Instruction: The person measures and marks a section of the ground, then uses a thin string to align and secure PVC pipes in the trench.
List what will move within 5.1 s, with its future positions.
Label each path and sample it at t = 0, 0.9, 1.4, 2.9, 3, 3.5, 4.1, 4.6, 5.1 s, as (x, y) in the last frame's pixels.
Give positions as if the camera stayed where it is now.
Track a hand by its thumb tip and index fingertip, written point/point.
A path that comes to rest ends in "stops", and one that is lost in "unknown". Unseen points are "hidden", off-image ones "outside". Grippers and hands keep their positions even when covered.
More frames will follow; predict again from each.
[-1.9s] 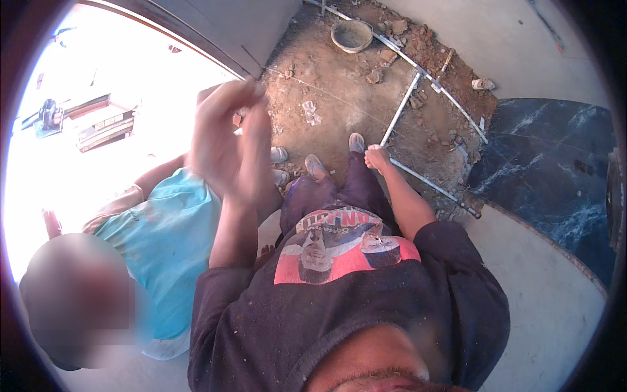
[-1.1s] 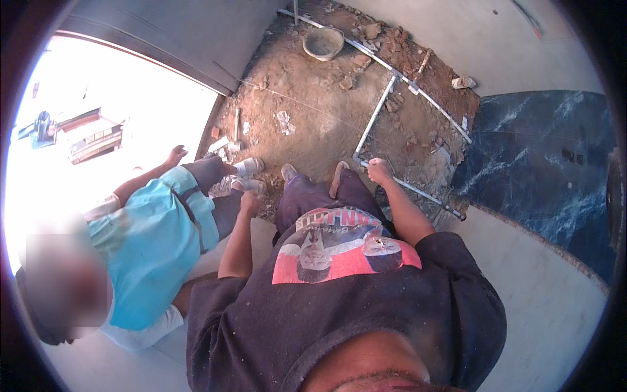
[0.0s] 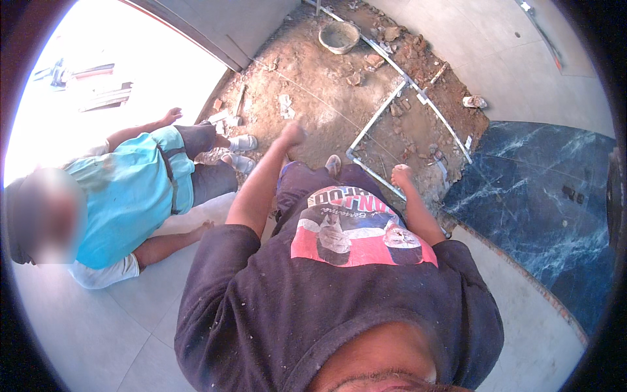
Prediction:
left hand: (304, 133)/(301, 117) (271, 181)/(268, 180) (286, 164)/(284, 154) (278, 192)/(276, 189) (280, 183)/(274, 182) (281, 190)/(279, 190) (288, 184)/(281, 191) (328, 218)/(318, 223) (332, 229)/(323, 235)
right hand: (392, 169)/(391, 169) (379, 158)/(379, 160) (374, 166)/(374, 165) (386, 176)/(391, 171) (378, 177)/(380, 173) (368, 195)/(370, 191) (370, 201)/(372, 198) (394, 200)/(392, 198) (395, 189)/(393, 188)

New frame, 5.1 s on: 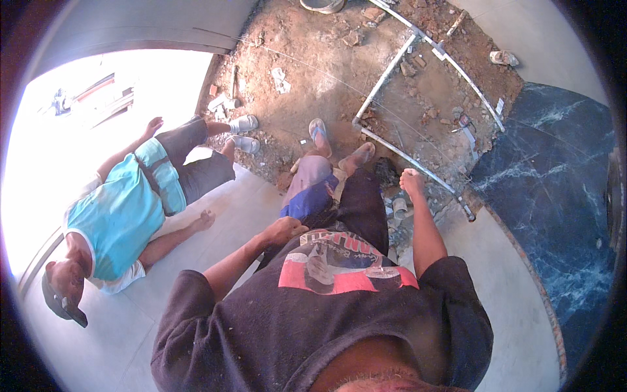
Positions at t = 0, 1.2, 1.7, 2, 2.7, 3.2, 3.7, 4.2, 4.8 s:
left hand: (306, 232)/(301, 234) (343, 83)/(355, 69) (322, 52)/(315, 41) (311, 51)/(304, 42) (334, 69)/(337, 66) (341, 73)/(350, 66) (332, 51)/(333, 46) (325, 50)/(321, 43) (326, 94)/(327, 91)
right hand: (404, 173)/(403, 170) (353, 138)/(353, 133) (354, 142)/(355, 135) (354, 140)/(355, 134) (359, 149)/(361, 144) (361, 143)/(361, 138) (360, 142)/(361, 137) (355, 140)/(356, 135) (356, 146)/(357, 142)

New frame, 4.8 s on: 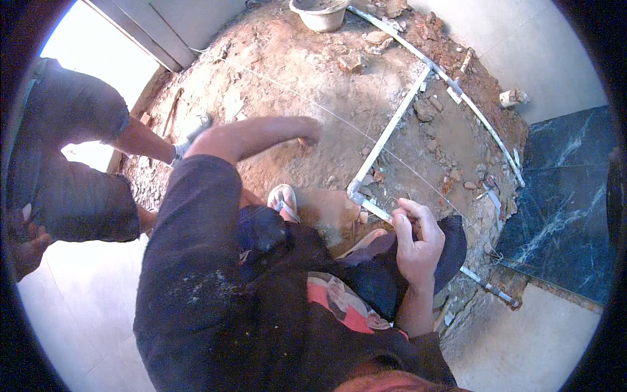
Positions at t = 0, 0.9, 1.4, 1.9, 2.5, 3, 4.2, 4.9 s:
metal chisel rod: (417, 203) (417, 203) (417, 203) hidden hidden hidden (443, 196) (425, 108)
left hand: (308, 141)/(308, 138) (330, 129)/(323, 106) (279, 116)/(271, 115) (272, 74)/(259, 66) (265, 104)/(256, 93) (246, 103)/(242, 95) (274, 100)/(261, 96) (310, 88)/(310, 68)
right hand: (403, 214)/(405, 203) (398, 208)/(400, 195) (402, 216)/(405, 202) (461, 201)/(461, 188) (416, 212)/(417, 212) (410, 208)/(411, 209) (431, 205)/(433, 202) (432, 121)/(435, 125)

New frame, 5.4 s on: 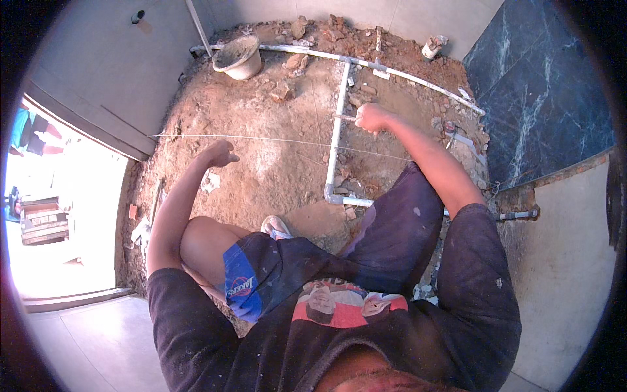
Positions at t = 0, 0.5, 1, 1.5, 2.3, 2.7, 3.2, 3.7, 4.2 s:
left hand: (238, 161)/(231, 152) (237, 162)/(226, 157) (238, 161)/(227, 155) (238, 160)/(225, 156) (230, 164)/(219, 160) (236, 162)/(227, 154) stops

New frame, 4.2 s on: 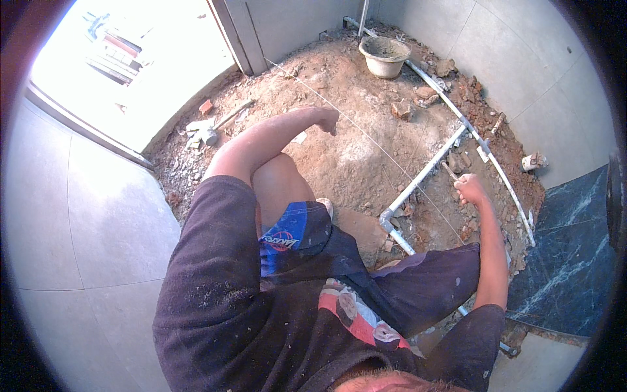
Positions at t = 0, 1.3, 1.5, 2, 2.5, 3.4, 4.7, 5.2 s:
left hand: (334, 136)/(327, 126) (334, 136)/(326, 126) (335, 136)/(326, 126) (335, 136)/(325, 127) (335, 135)/(328, 126) (326, 135)/(320, 123) (325, 132)/(324, 120) (318, 130)/(315, 120)

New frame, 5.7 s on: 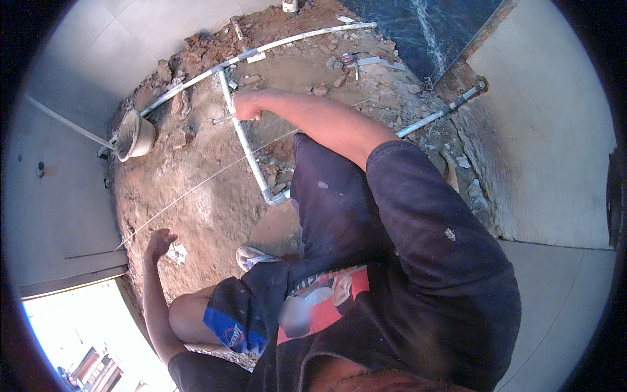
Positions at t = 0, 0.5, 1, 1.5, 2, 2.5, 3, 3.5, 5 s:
metal chisel rod: (227, 119) (312, 77) (360, 61) (339, 64) (311, 69) (272, 80) (296, 99) (300, 104) (289, 116)
red and grey tape measure: (348, 59) (348, 59) (348, 59) (349, 58) (336, 47) (275, 89) (294, 98) (297, 95) (283, 110)
left hand: (175, 238)/(167, 231) (163, 245)/(161, 248) (158, 238)/(155, 241) (161, 232)/(159, 232) (171, 192)/(168, 192) (264, 87)/(276, 91) (286, 95)/(291, 94) (290, 95)/(297, 95) (278, 109)/(283, 109)
right hand: (242, 118)/(250, 120) (340, 75)/(346, 72) (354, 70)/(362, 69) (343, 61)/(355, 62) (327, 49)/(335, 56) (271, 99)/(282, 82) (313, 90)/(312, 85) (443, 71)/(446, 72) (414, 100)/(423, 99)

